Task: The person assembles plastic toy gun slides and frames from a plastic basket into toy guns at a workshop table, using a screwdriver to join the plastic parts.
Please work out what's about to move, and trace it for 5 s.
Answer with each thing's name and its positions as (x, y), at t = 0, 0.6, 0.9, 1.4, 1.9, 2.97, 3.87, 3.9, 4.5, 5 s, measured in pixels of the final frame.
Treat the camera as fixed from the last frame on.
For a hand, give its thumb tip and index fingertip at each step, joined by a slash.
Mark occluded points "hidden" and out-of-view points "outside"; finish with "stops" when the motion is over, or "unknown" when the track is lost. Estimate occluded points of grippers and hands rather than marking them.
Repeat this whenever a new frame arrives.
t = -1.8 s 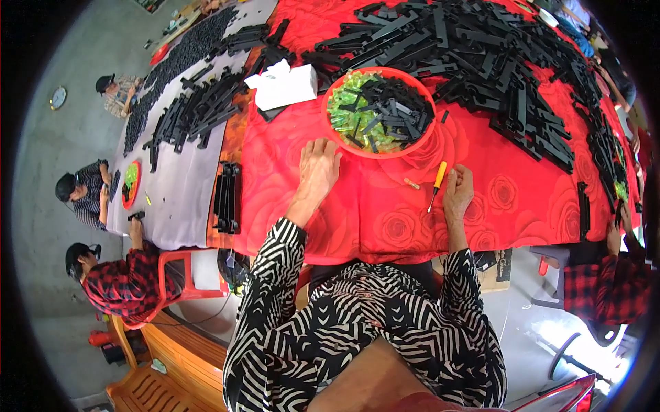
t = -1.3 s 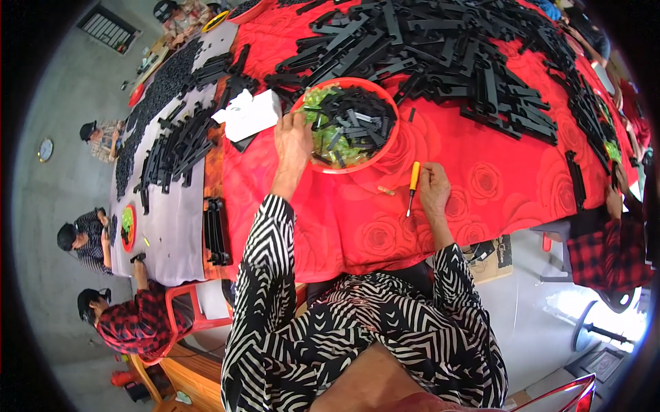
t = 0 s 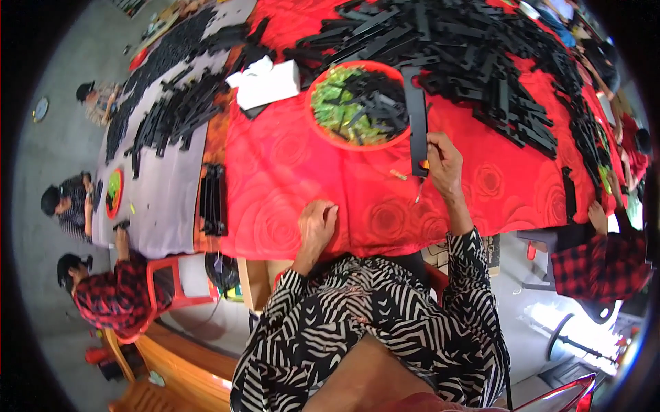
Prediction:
long black plastic frame: (417, 122) (332, 211) (340, 210) (343, 209) (335, 211) (340, 211) (342, 213) (342, 213) (326, 210) (321, 214)
small translucent green vial: (398, 174) (398, 174) (398, 174) (390, 171) hidden hidden hidden hidden hidden (317, 216)
left hand: (334, 208)/(330, 207) (321, 220)/(310, 199) (322, 219)/(313, 204) (326, 219)/(316, 204) (325, 220)/(315, 205) (331, 223)/(331, 213) (330, 225)/(332, 217) (330, 225)/(332, 217) (317, 224)/(321, 215) (312, 227)/(291, 204)
right hand: (429, 146)/(425, 140) (363, 212)/(353, 208) (404, 178)/(400, 169) (396, 173)/(397, 169) (348, 216)/(341, 209) (363, 217)/(354, 202) (341, 227)/(333, 208) (341, 227)/(333, 208) (336, 220)/(326, 207) (380, 209)/(380, 196)

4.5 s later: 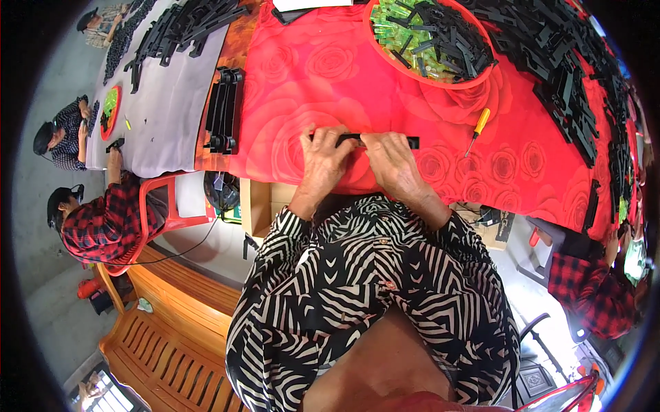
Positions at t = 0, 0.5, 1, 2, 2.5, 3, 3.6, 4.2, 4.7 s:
yellow-handled screwdriver: (477, 130) (477, 130) (477, 130) (477, 130) (477, 130) (482, 118) (386, 126) (379, 127) (377, 128)
long black plastic frame: (363, 140) (356, 144) stops
left hand: (347, 154)/(355, 144) (341, 155)/(323, 126) (342, 158)/(321, 131) (343, 156)/(343, 144) (338, 154)/(338, 145) (341, 153)/(342, 145) (342, 156)/(345, 146) stops
right hand: (374, 155)/(367, 137) (421, 153)/(426, 139) (418, 158)/(421, 143) (352, 161)/(346, 137) (452, 128)/(474, 120) (477, 127)/(480, 130) (376, 133)/(375, 129) (369, 134)/(370, 131) (367, 133)/(370, 131)

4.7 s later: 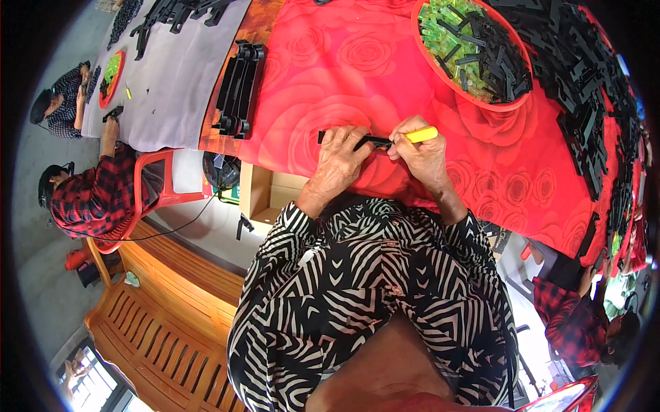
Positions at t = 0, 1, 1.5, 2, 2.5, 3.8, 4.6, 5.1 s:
yellow-handled screwdriver: (412, 137) (498, 154) (497, 159) (495, 165) stops
long black plastic frame: (375, 141) (381, 134) (381, 132) (382, 132) (381, 131) (379, 136) (380, 160) (380, 160)
small black plastic strip: hidden hidden hidden hidden (481, 89) (412, 164) (377, 167) (378, 167)
left hand: (361, 157)/(369, 146) (372, 145)/(371, 137) (371, 141)/(372, 133) (372, 143)/(372, 134) (372, 142)/(372, 131) (363, 146)/(363, 124) (362, 173)/(358, 158) (367, 175)/(366, 163)
right hand: (394, 135)/(398, 134) (483, 140)/(488, 148) (489, 118)/(494, 115) (490, 95)/(495, 92) (490, 100)/(493, 98) (422, 171)/(424, 166) (399, 173)/(397, 168) (401, 173)/(397, 167)

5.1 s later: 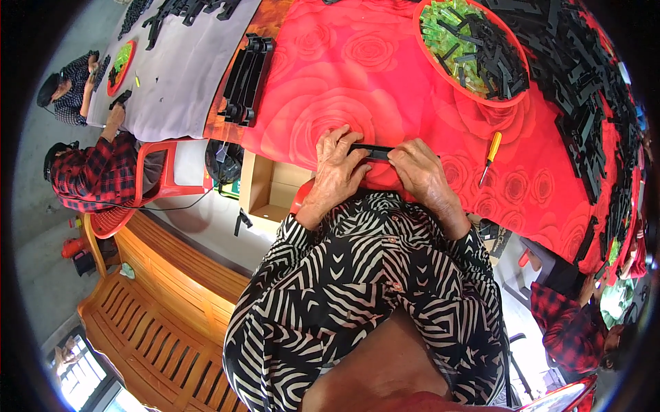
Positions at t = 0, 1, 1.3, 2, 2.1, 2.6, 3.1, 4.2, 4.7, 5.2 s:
left hand: (367, 167)/(365, 155) (366, 168)/(370, 158) (364, 164)/(371, 156) (362, 162)/(371, 157) (363, 162)/(371, 156) (362, 162)/(366, 152) (356, 145)/(357, 134) (363, 154)/(362, 144) (360, 147)/(360, 139) (360, 152)/(355, 137)
right hand: (400, 165)/(396, 158) (400, 148)/(405, 140) (387, 154)/(398, 146) (395, 168)/(394, 156) (395, 167)/(394, 156) (393, 167)/(388, 156) (390, 169)/(387, 156) (388, 170)/(385, 158) (391, 164)/(386, 153) (392, 165)/(388, 155)

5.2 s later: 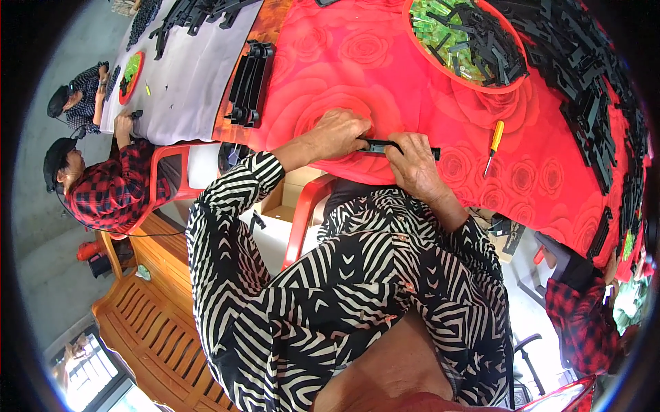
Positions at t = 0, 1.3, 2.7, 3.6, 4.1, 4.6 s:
long black plastic frame: (382, 146) (388, 149) (393, 143) stops
small black plastic strip: (376, 148) (392, 152) hidden hidden hidden hidden
left hand: (363, 148)/(358, 134) (386, 151)/(377, 136) (391, 144)/(378, 132) (394, 144)/(380, 133) stops
right hand: (395, 160)/(390, 150) (391, 154)/(398, 143) (510, 139)/(512, 133) (457, 69)/(469, 63) (471, 59)/(480, 62) (474, 64)/(471, 55)

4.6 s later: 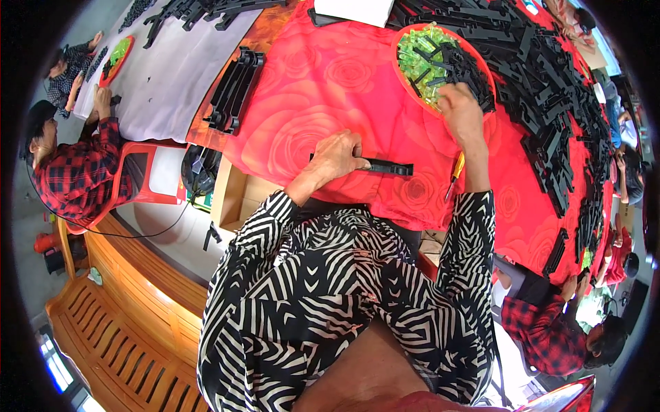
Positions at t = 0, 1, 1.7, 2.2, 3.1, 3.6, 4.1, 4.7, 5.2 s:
small translucent green vial: hidden (403, 148) (378, 167) (379, 168) (405, 166) (418, 165) (409, 176) (400, 178) (399, 181)
right hand: (447, 98)/(447, 90) (407, 151)/(405, 140) (387, 170)/(387, 162) (386, 172)/(387, 168) (385, 166)/(386, 165) (422, 171)/(426, 166) (415, 184)/(418, 178) (409, 187)/(411, 181) (407, 189)/(409, 184)

